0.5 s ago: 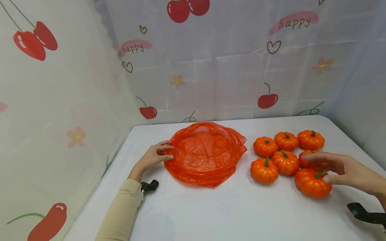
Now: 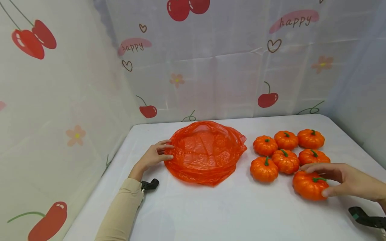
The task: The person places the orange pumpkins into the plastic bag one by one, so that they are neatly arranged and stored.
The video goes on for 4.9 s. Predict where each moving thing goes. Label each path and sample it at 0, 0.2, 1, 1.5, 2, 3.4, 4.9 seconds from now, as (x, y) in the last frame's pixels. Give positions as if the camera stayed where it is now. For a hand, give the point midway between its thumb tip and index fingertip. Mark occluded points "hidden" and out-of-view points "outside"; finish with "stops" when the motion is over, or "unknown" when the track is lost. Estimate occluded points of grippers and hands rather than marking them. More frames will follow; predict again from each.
small orange pumpkin: (311, 185) (311, 185) (310, 184) (311, 175) (291, 162) (229, 129) (196, 125)
right hand: (314, 180) (313, 183) (316, 183) (318, 174) (298, 160) (230, 127) (195, 125)

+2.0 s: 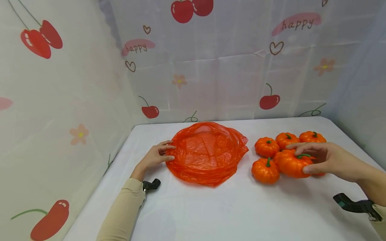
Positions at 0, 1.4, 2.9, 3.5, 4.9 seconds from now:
small orange pumpkin: (293, 163) (231, 130) (198, 125) (193, 131) (190, 138)
right hand: (300, 162) (232, 128) (197, 126) (191, 132) (190, 137)

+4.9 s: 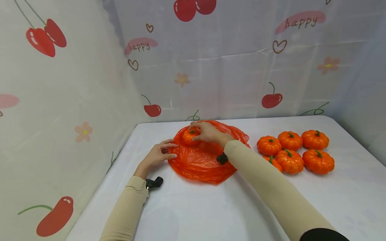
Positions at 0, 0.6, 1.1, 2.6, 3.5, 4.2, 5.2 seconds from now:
right hand: (192, 136) (197, 138) (209, 141) (263, 144) (301, 148) (313, 153) (317, 159)

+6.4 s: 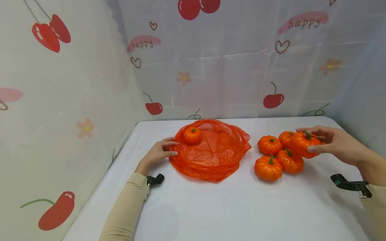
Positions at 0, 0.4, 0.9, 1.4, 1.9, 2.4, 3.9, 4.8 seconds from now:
small orange pumpkin: (305, 145) (293, 140) (271, 136) (258, 129) (241, 125) (228, 122) (207, 128) (208, 132)
right hand: (305, 143) (294, 139) (271, 133) (257, 128) (241, 123) (226, 121) (207, 129) (207, 130)

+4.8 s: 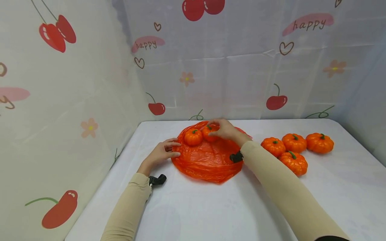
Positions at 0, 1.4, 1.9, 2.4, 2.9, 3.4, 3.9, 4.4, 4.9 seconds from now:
right hand: (210, 131) (227, 133) (243, 140) (264, 144) (282, 149) (290, 155) (294, 160) (294, 164) (299, 159)

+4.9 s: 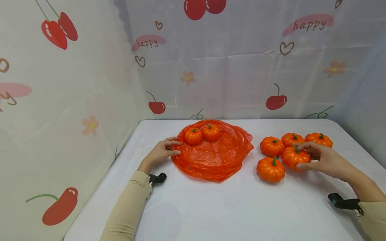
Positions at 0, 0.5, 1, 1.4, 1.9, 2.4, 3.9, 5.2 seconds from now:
small orange pumpkin: (296, 158) (295, 150) (286, 142) (274, 137) (258, 130) (237, 127) (228, 135) (229, 134)
right hand: (298, 159) (297, 150) (286, 142) (274, 135) (258, 129) (237, 127) (226, 133) (239, 135)

